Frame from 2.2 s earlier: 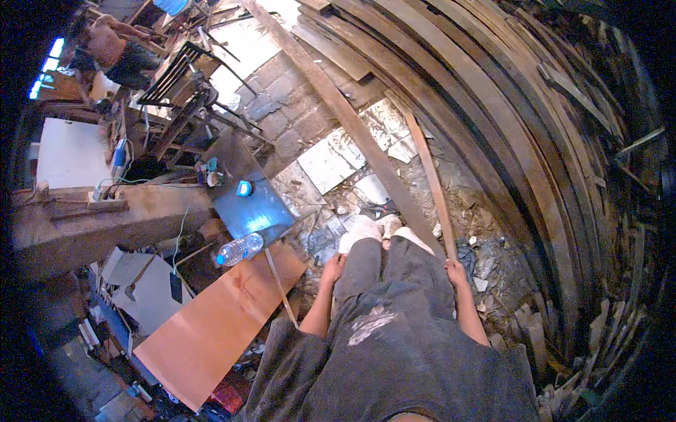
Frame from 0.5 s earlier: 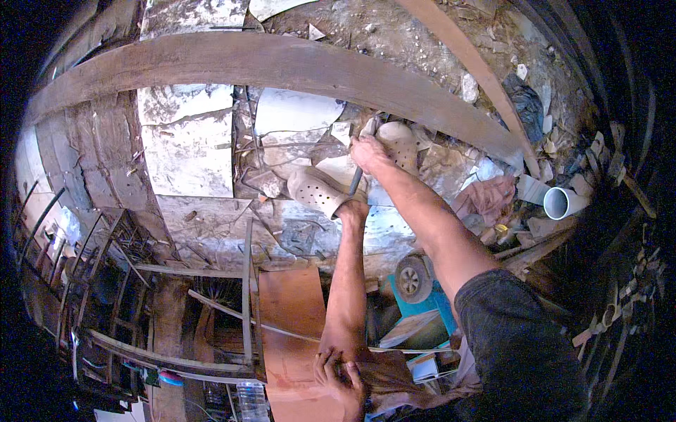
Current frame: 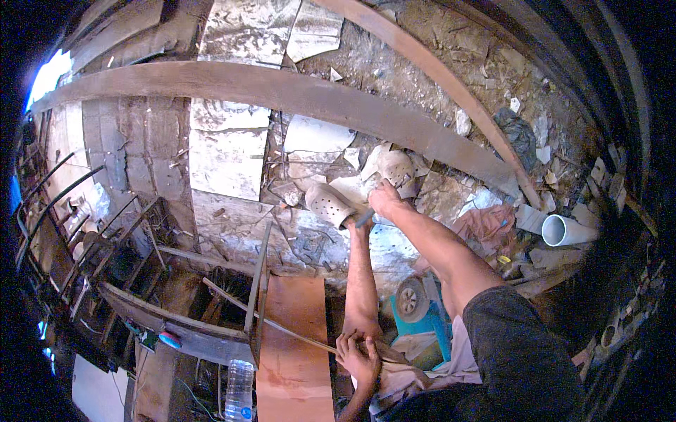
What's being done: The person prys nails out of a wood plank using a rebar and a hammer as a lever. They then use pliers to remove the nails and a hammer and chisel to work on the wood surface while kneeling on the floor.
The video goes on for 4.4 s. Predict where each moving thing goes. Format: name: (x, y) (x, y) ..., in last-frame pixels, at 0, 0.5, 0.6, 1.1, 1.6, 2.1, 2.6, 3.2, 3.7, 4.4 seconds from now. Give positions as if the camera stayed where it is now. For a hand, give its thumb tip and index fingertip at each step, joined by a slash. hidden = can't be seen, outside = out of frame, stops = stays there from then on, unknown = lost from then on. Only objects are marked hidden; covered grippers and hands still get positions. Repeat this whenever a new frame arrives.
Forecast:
black pliers with orange bands: (369, 213) (396, 210) (400, 210) (358, 248) (400, 230) (417, 261) (409, 274) (404, 390) (394, 416) (350, 415)
left hand: (369, 339)/(359, 335) (398, 326)/(384, 326) (398, 320)/(384, 320) (383, 242)/(346, 233) (453, 242)/(412, 205) (440, 262)/(405, 222) (412, 279)/(402, 250) (412, 379)/(389, 364) (414, 405)/(385, 394) (377, 407)/(340, 398)
right hand: (377, 203)/(378, 204) (406, 218)/(414, 205) (410, 222)/(415, 210) (360, 271)/(360, 271) (386, 260)/(375, 265) (401, 294)/(390, 297) (435, 311)/(437, 301) (553, 214)/(551, 209) (557, 250)/(551, 242) (550, 206)/(545, 206)

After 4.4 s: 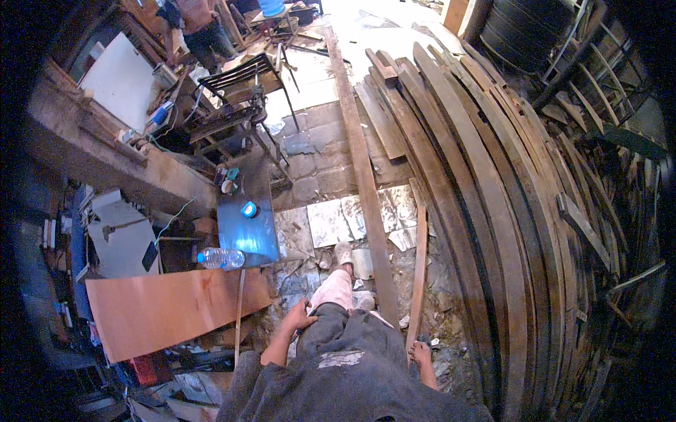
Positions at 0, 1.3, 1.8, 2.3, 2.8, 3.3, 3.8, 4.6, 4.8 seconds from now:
black pliers with orange bands: (308, 309) (331, 226) (359, 198) (370, 173) (325, 158) (321, 148) (323, 150) (323, 159) (329, 154)
flat-tipped rebar pry bar: hidden hidden hidden (372, 153) (372, 153) (370, 158) (371, 155) (369, 128) (372, 120)
left hand: (317, 319)/(307, 305) (337, 234)/(330, 224) (369, 206)/(362, 196) (382, 182)/(372, 174) (339, 170)/(330, 170) (332, 158)/(324, 160) (332, 155)/(324, 157) (331, 162)/(324, 164) (337, 157)/(330, 158)
right hand: (415, 341)/(412, 345) (447, 291)/(448, 294) (467, 130)/(464, 135) (410, 178)/(410, 184) (384, 166)/(388, 172) (375, 178)/(379, 179) (376, 176)/(378, 178) (381, 158)/(381, 161) (385, 151)/(386, 154)

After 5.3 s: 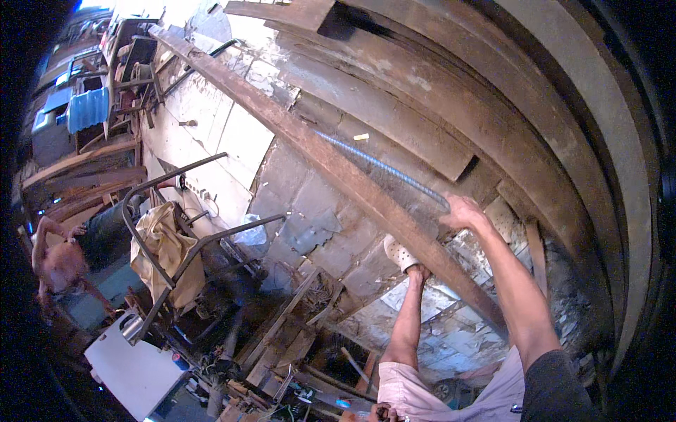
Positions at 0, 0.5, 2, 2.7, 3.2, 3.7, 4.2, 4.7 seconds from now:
black pliers with orange bands: (383, 413) (385, 412) (451, 397) (365, 384) (341, 350) (335, 361) (286, 345) (188, 283)
flat-tipped rebar pry bar: (382, 166) (383, 163) (555, 300) hidden hidden hidden hidden hidden
left hand: (395, 409)/(386, 405) (396, 406)/(389, 403) (448, 409)/(447, 398) (378, 404)/(371, 375) (350, 360)/(344, 344) (345, 369)/(335, 355) (291, 350)/(288, 336) (188, 282)/(186, 276)
right hand: (444, 219)/(450, 205) (433, 204)/(449, 197) (525, 339)/(521, 351) (528, 358)/(520, 374) (528, 365)/(532, 351) (556, 323)/(563, 306) (528, 234)/(553, 231) (380, 183)/(424, 167)

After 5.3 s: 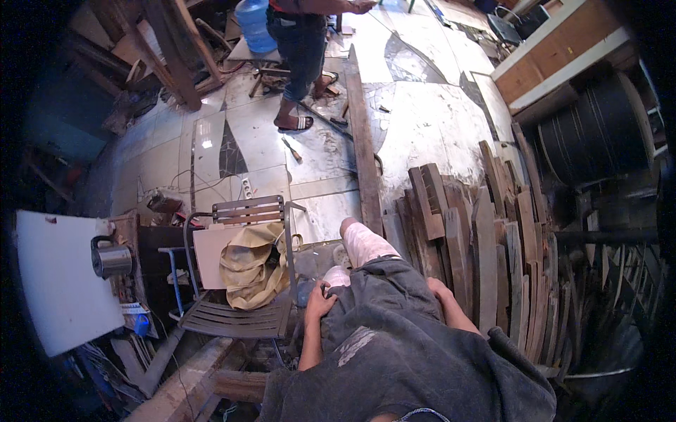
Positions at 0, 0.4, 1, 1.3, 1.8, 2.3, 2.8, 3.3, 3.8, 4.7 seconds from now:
black pliers with orange bands: (325, 291) (317, 264) (302, 180) (292, 182) (285, 94) (284, 123) (274, 82) (293, 63) (304, 85) (326, 75)
flat-tipped rebar pry bar: hidden hidden (400, 143) (386, 113) (376, 102) (375, 94) (376, 106) (376, 123) (379, 149) (360, 157)
left hand: (335, 296)/(326, 285) (324, 270)/(317, 258) (306, 198)/(299, 187) (295, 185)/(290, 185) (292, 96)/(286, 91) (290, 123)/(285, 120) (284, 81)/(286, 75) (301, 63)/(307, 58) (306, 90)/(313, 89) (327, 82)/(336, 81)
right hand: (420, 289)/(424, 288) (416, 240)/(424, 250) (412, 150)/(419, 170) (396, 116)/(403, 133) (385, 100)/(391, 115) (384, 96)/(394, 105) (376, 116)/(376, 123) (361, 136)/(360, 141) (362, 161)/(362, 168) (345, 168)/(339, 179)

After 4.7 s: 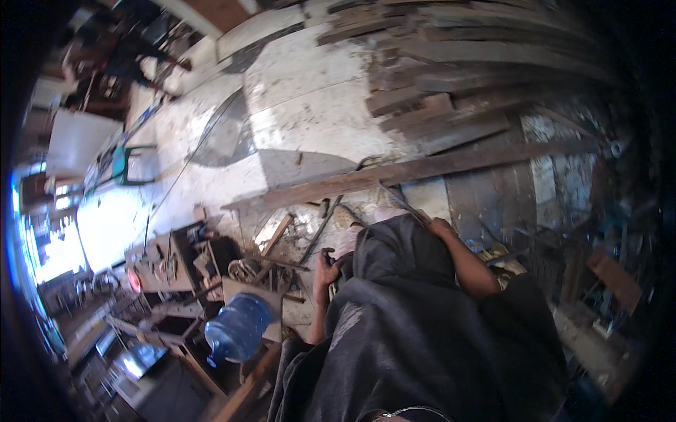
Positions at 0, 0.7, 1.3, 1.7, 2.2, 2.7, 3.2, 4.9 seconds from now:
black pliers with orange bands: (330, 264) (321, 308) (321, 283) (312, 286) (345, 288) (338, 255) (343, 255) (331, 253)
flat-tipped rebar pry bar: (406, 205) (370, 213) (362, 206) (340, 199) (312, 190) (301, 177) (311, 158) (307, 163)
left hand: (341, 262)/(333, 250) (315, 299)/(307, 294) (317, 280)/(310, 276) (306, 282)/(298, 279) (339, 290)/(330, 289) (336, 246)/(328, 244) (346, 244)/(338, 238) (327, 228)/(319, 230)
right hand: (426, 222)/(431, 225) (397, 219)/(403, 217) (386, 209)/(393, 207) (387, 197)/(394, 194) (342, 171)/(359, 164) (356, 155)/(363, 149) (371, 147)/(375, 143) (349, 200)/(350, 197)

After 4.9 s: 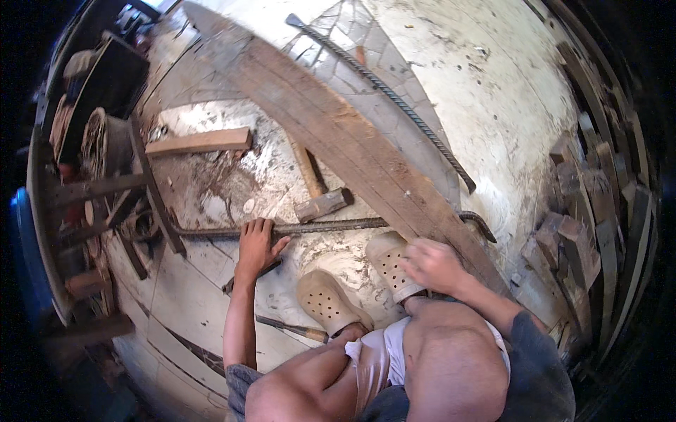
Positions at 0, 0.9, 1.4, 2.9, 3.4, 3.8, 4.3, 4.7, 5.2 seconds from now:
long wooden plank: (364, 164) (362, 148) (370, 137) (368, 112) (409, 161) (437, 202) (459, 225) (465, 228) (449, 208)
left hand: (286, 239)/(270, 225) (300, 237)/(277, 222) (296, 235)/(279, 220) (321, 247)/(307, 229) (363, 245)/(361, 228) (360, 237)/(352, 220) (351, 231)/(346, 216) (346, 234)/(344, 220) (354, 246)/(348, 232)
right hand: (404, 263)/(410, 256) (381, 224)/(378, 214) (385, 217)/(385, 206) (411, 212)/(410, 201) (461, 260)/(493, 236) (450, 259)/(489, 238) (444, 257)/(482, 234) (453, 251)/(487, 225) (454, 254)/(491, 229)

